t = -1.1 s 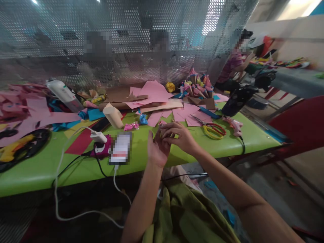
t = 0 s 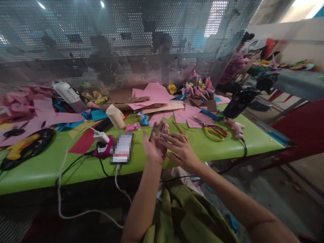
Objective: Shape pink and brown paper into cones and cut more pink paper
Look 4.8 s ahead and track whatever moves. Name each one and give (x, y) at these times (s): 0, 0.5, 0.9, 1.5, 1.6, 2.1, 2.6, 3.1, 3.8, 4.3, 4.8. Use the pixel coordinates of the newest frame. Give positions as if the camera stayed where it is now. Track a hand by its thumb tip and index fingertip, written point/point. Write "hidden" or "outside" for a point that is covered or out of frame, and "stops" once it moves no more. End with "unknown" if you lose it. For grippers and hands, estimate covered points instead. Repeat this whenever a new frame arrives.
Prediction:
brown paper cone with pink swirl top: hidden (162, 132) (164, 131) (167, 128) (167, 126) (172, 133) (175, 136) stops
left hand: (145, 129)/(158, 123) (147, 126)/(159, 122) (164, 129)/(158, 130) (165, 136)/(163, 131) (164, 134)/(163, 130) (175, 142)/(171, 132) (178, 144)/(176, 134) (178, 144)/(176, 135) (178, 144)/(175, 134) (178, 143)/(175, 133) (178, 144)/(177, 136)
right hand: (164, 153)/(157, 142) (166, 143)/(164, 143) (183, 136)/(183, 133) (187, 134)/(186, 131) (187, 134)/(187, 131) (191, 120)/(192, 118) (183, 124)/(185, 121) (181, 125)/(182, 122) (179, 125)/(181, 124) (181, 125)/(180, 121) (180, 124)/(181, 125)

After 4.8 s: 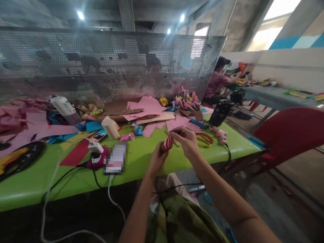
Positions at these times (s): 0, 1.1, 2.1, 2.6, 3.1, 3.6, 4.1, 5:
right hand: (169, 132)/(171, 133) (171, 132)/(168, 127) (171, 134)/(166, 133) (170, 132)/(169, 130) (168, 133)/(168, 132) (168, 132)/(167, 131) stops

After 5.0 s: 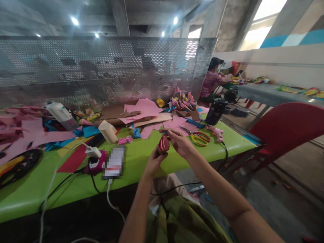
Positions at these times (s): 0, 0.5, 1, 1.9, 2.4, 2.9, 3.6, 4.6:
brown paper cone with pink swirl top: (164, 145) (162, 143) (160, 141) (151, 140) (151, 140) (151, 141) (153, 141) (154, 140)
tiny blue bead: (165, 134) (162, 132) (159, 128) (138, 130) (138, 132) (138, 134) hidden hidden
left hand: (168, 154)/(165, 145) (167, 153)/(163, 145) (157, 147)/(160, 144) (150, 142)/(154, 139) (152, 143)/(154, 140) (153, 144)/(154, 141) (156, 145)/(156, 142) (158, 146)/(157, 143)
right hand: (166, 133)/(162, 132) (166, 132)/(163, 132) (168, 139)/(164, 137) (186, 147)/(182, 143) (161, 154)/(162, 155) (164, 156)/(162, 158) (163, 152)/(164, 156) (163, 152)/(163, 154)

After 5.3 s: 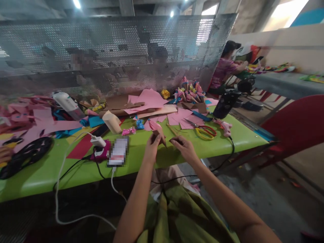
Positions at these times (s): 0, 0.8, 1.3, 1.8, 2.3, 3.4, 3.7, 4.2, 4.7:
brown paper cone with pink swirl top: (158, 132) (161, 129) (162, 128) (159, 123) stops
shiny pink crumpled ribbon: (129, 132) (129, 132) (129, 132) (132, 130) (140, 120) (158, 130) stops
left hand: (162, 135)/(161, 134) (165, 131)/(160, 129) (161, 135)/(158, 133) (131, 134)/(129, 134) (142, 125)/(138, 120) (157, 138)/(157, 130) (158, 138)/(157, 128) (159, 137)/(159, 138) (159, 135)/(159, 138)
right hand: (172, 141)/(170, 143) (183, 143)/(181, 143) (184, 144)/(182, 145) (186, 147)/(183, 149) (184, 142)/(183, 144) (162, 130)/(165, 133) (163, 131)/(165, 133) (161, 133)/(162, 134) (162, 133)/(163, 134)

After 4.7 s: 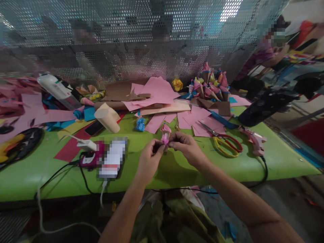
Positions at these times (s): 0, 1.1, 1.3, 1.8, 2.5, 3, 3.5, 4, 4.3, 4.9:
shiny pink crumpled ribbon: (165, 140) (164, 140) (165, 142) (162, 144) (160, 143) (160, 145) (162, 146) (165, 147) (165, 146) (163, 143)
left hand: (165, 146)/(164, 149) (168, 149)/(161, 135) (170, 152)/(167, 133) (161, 149)/(163, 139) (162, 147)/(161, 142) (162, 147)/(161, 146) (163, 144)/(163, 145) (167, 148)/(158, 146) (167, 148)/(160, 147) (166, 146)/(158, 145)
right hand: (169, 145)/(170, 146) (172, 144)/(174, 144) (172, 145)/(174, 145) (170, 145)/(173, 145) (167, 144)/(165, 140) (166, 146)/(161, 143) (167, 145)/(163, 142) (165, 149)/(161, 147) (170, 147)/(165, 148) (170, 143)/(170, 141)

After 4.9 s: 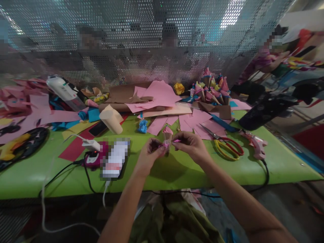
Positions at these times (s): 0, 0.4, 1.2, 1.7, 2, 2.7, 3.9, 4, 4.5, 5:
shiny pink crumpled ribbon: (166, 144) (166, 143) (168, 145) (167, 146) (167, 148) (169, 147) (135, 128) (132, 127) stops
small pink ribbon scrap: hidden hidden hidden hidden hidden hidden (184, 134) (182, 135) (179, 143) (174, 150)
left hand: (168, 147)/(160, 146) (167, 145)/(161, 144) (168, 148)/(169, 145) (162, 150)/(167, 148) (165, 149)/(167, 150) (169, 147)/(168, 150) unknown
right hand: (172, 144)/(172, 143) (170, 145)/(168, 141) (174, 144)/(171, 141) (170, 147)/(165, 145) (171, 148)/(165, 147) (174, 148)/(171, 150) (180, 135)/(178, 132) (179, 136)/(176, 132) (174, 144)/(175, 132) (172, 151)/(175, 136)

